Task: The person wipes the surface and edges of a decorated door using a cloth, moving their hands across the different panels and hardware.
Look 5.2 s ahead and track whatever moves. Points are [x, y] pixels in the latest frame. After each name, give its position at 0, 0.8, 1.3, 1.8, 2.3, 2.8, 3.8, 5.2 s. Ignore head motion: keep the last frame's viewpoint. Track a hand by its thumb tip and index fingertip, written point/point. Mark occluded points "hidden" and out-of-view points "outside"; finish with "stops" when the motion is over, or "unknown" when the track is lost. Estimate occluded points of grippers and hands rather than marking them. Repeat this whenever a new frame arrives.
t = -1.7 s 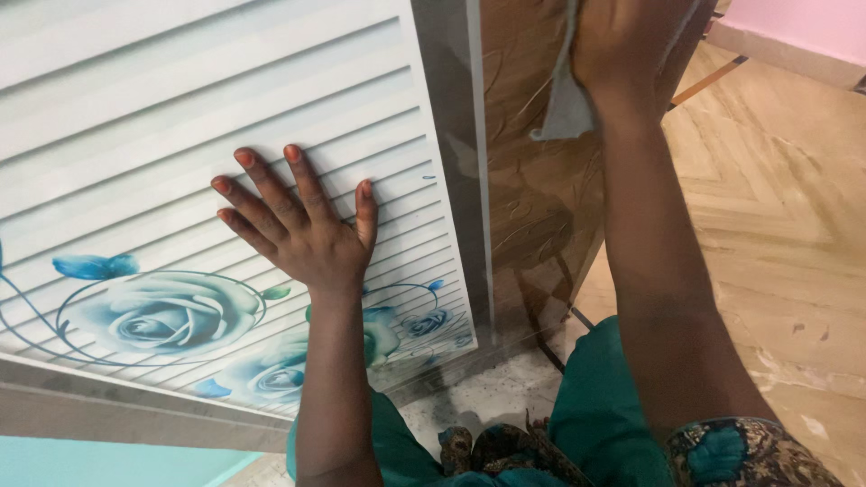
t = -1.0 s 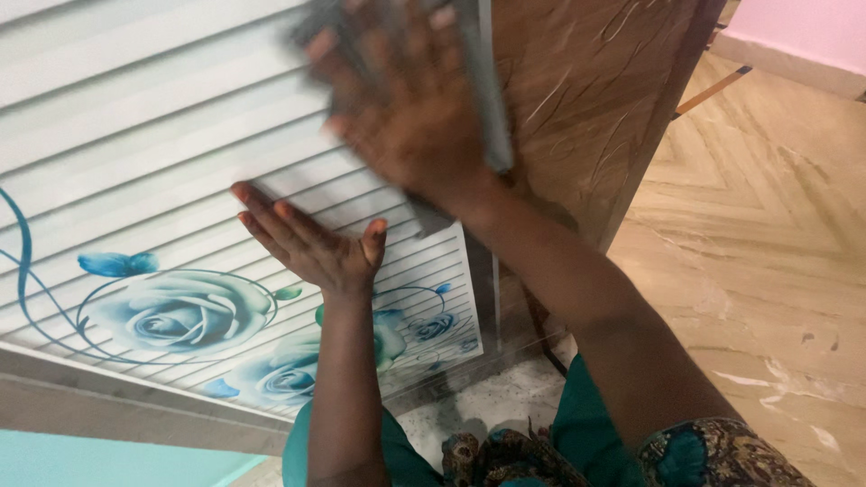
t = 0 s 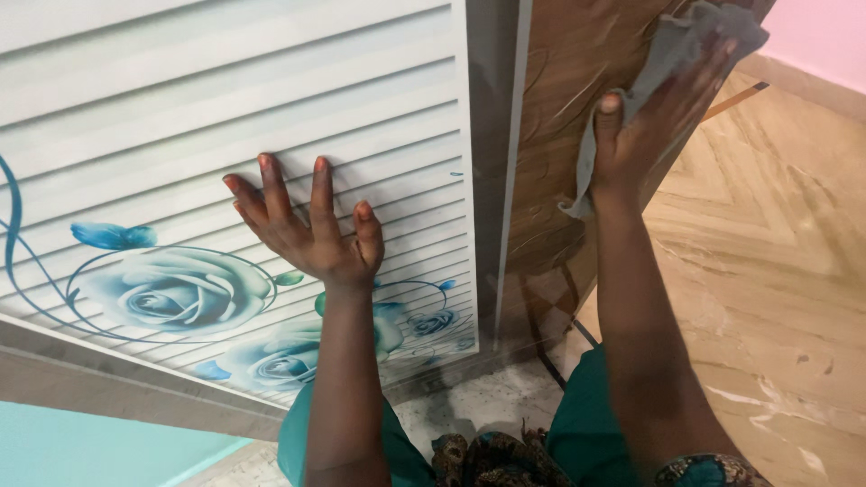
grey cleaning cloth: [663, 88] [444, 228] [645, 126] [640, 177] [635, 169] [474, 275] [620, 182] [576, 222]
left hand: [356, 203]/[325, 161] [363, 199]/[331, 156] [383, 193]/[329, 158] [417, 236]/[376, 213] [440, 259]/[408, 234] [446, 298]/[410, 247] [443, 290]/[406, 247] [442, 285]/[412, 248]
right hand: [605, 113]/[699, 56] [391, 258]/[386, 210] [598, 143]/[648, 86] [627, 172]/[689, 137] [594, 196]/[655, 145] [435, 293]/[420, 267] [591, 199]/[644, 160] [540, 236]/[565, 203]

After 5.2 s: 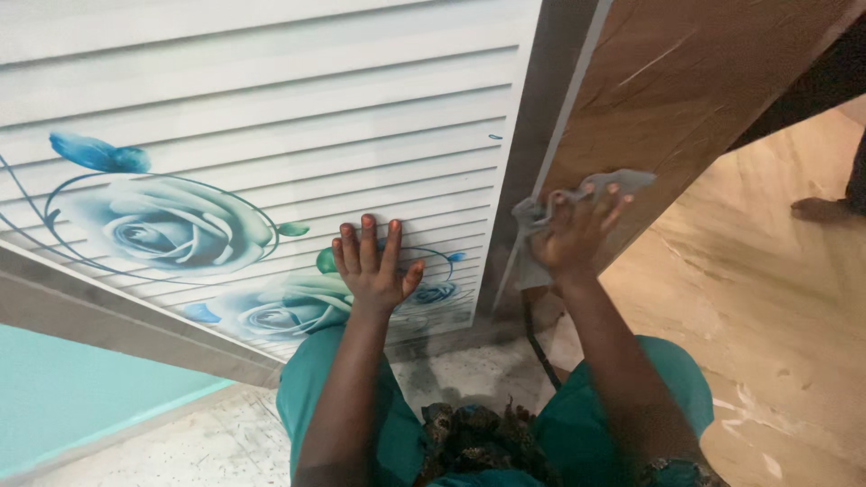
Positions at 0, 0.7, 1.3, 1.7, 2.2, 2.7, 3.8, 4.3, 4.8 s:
grey cleaning cloth: [568, 216] [598, 203] [448, 271] [469, 284] [584, 246] [556, 260] [445, 309] [502, 293] [551, 278]
left hand: [421, 261]/[396, 219] [421, 258]/[395, 216] [422, 260]/[395, 219] [420, 256]/[393, 218] [414, 252]/[388, 216] [429, 276]/[404, 247] [436, 290]/[409, 253] [423, 285]/[404, 257] [406, 307]/[403, 280]
right hand: [530, 226]/[561, 195] [553, 214]/[636, 188] [404, 284]/[413, 260] [450, 300]/[441, 275] [563, 248]/[586, 245] [520, 271]/[548, 270] [410, 315]/[418, 299] [481, 309]/[476, 287] [526, 276]/[555, 254]

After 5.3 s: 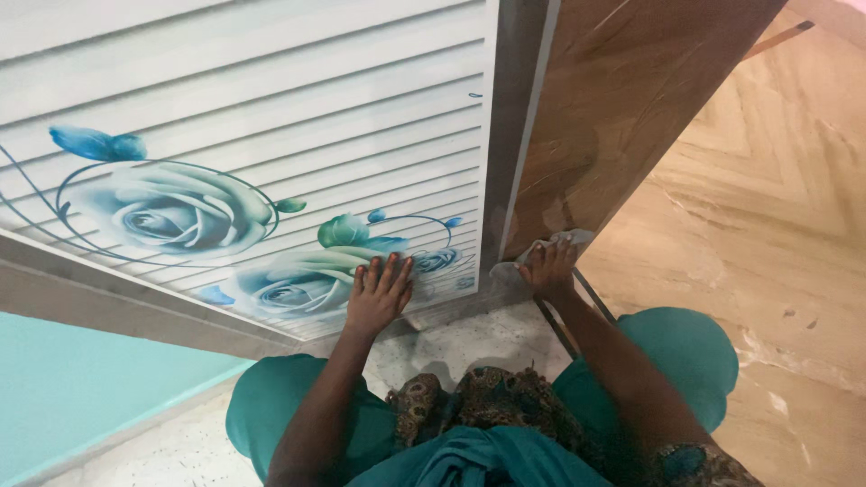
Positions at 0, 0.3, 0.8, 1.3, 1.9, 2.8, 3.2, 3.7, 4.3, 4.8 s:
grey cleaning cloth: [544, 254] [522, 261] [468, 272] [434, 312] [501, 279] [546, 267] [537, 273] [504, 293] [443, 301] [485, 261]
left hand: [410, 283]/[410, 259] [412, 284]/[411, 262] [422, 306]/[421, 278] [424, 298]/[423, 273] [411, 304]/[421, 284] [403, 295]/[415, 275] [398, 288]/[410, 270] [399, 291]/[413, 273] [413, 290]/[419, 269] [430, 277]/[427, 254]
right hand: [513, 266]/[537, 238] [490, 268]/[506, 237] [437, 282]/[434, 267] [417, 311]/[408, 301] [482, 289]/[456, 276] [537, 282]/[518, 265] [525, 288]/[506, 275] [491, 299]/[465, 290] [433, 302]/[409, 292] [461, 263]/[459, 240]

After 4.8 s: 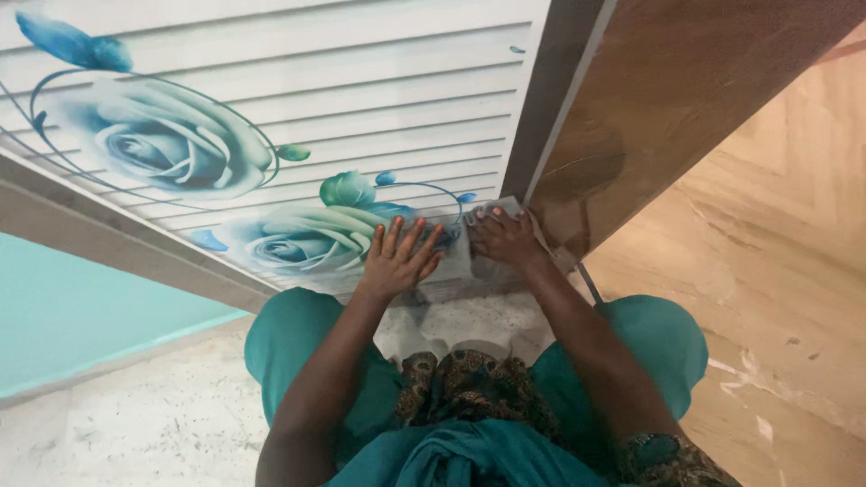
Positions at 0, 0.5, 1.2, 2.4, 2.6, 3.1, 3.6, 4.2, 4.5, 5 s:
grey cleaning cloth: [495, 241] [569, 210] [602, 198] [405, 211] [387, 210] [508, 50] [279, 31] [315, 154] [354, 67] outside
left hand: [440, 251]/[440, 226] [430, 229]/[423, 204] [428, 213]/[413, 191] [337, 201]/[333, 192] [333, 201]/[324, 186] [352, 211]/[320, 192] [354, 223]/[322, 204] [329, 255]/[318, 232] [329, 255]/[318, 233] [322, 257]/[310, 236]
right hand: [470, 240]/[471, 216] [559, 209]/[572, 170] [562, 193]/[595, 166] [375, 205]/[389, 166] [356, 204]/[348, 169] [422, 53]/outside [271, 6]/outside [278, 198]/[218, 146] [311, 137]/[239, 51] [10, 3]/outside

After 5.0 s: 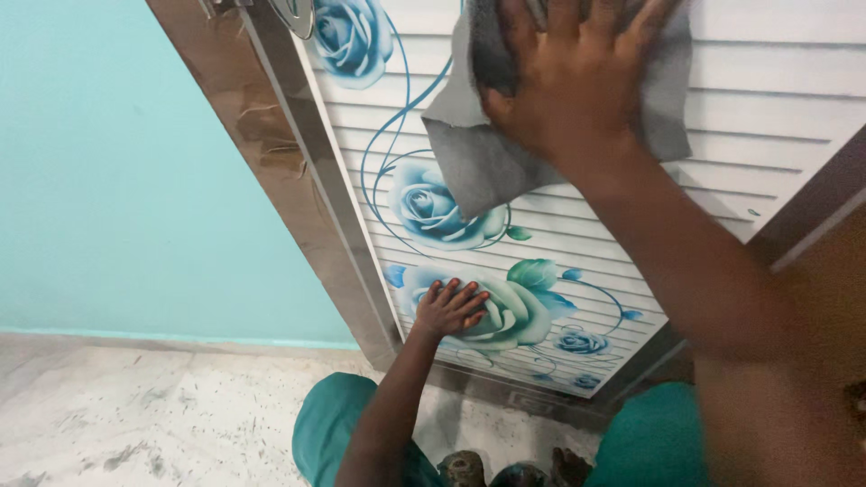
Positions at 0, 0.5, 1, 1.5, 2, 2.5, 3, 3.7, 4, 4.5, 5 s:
grey cleaning cloth: [555, 95] [439, 118] [415, 159] [378, 231] [373, 272] [397, 299] [403, 298] [534, 323] [499, 310] [414, 297] [432, 309]
left hand: [485, 309]/[489, 288] [484, 305]/[489, 284] [434, 294]/[445, 276] [353, 277]/[339, 258] [391, 314]/[369, 294] [392, 295]/[364, 273] [448, 303]/[429, 269] [555, 327]/[584, 317] [529, 318]/[539, 296] [447, 301]/[421, 276] [480, 325]/[452, 294]
right hand: [487, 91]/outside [395, 146]/[387, 77] [370, 184]/[361, 128] [355, 244]/[333, 204] [360, 275]/[340, 247] [391, 304]/[369, 281] [458, 327]/[456, 297] [576, 345]/[596, 337] [569, 338]/[589, 320] [571, 335]/[596, 320] [570, 338]/[596, 323]

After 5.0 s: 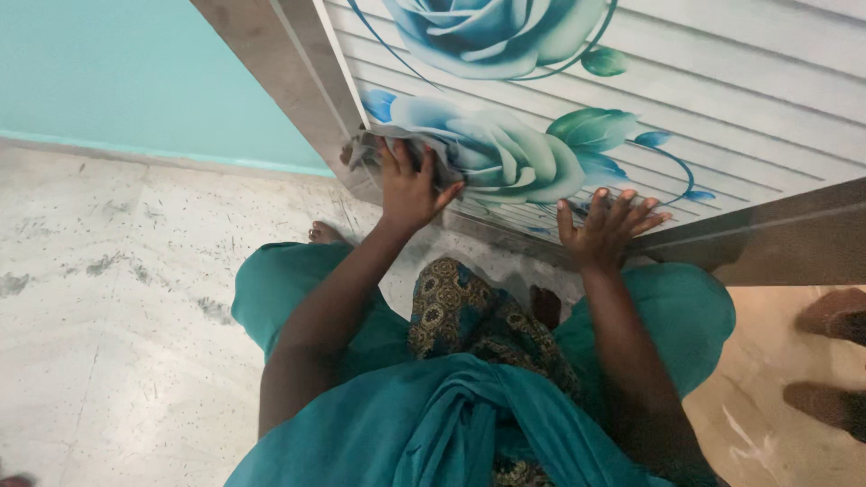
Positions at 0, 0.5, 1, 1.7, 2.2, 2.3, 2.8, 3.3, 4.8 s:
grey cleaning cloth: [403, 162] [485, 221] [471, 212] [397, 197] [484, 232] [494, 232] [439, 217] [430, 214] [451, 191]
left hand: [462, 185]/[429, 144] [508, 242]/[533, 225] [473, 227]/[507, 221] [411, 189]/[384, 160] [484, 217]/[487, 209] [498, 221]/[503, 214] [456, 207]/[443, 190] [452, 208]/[437, 187] [506, 225]/[510, 192]

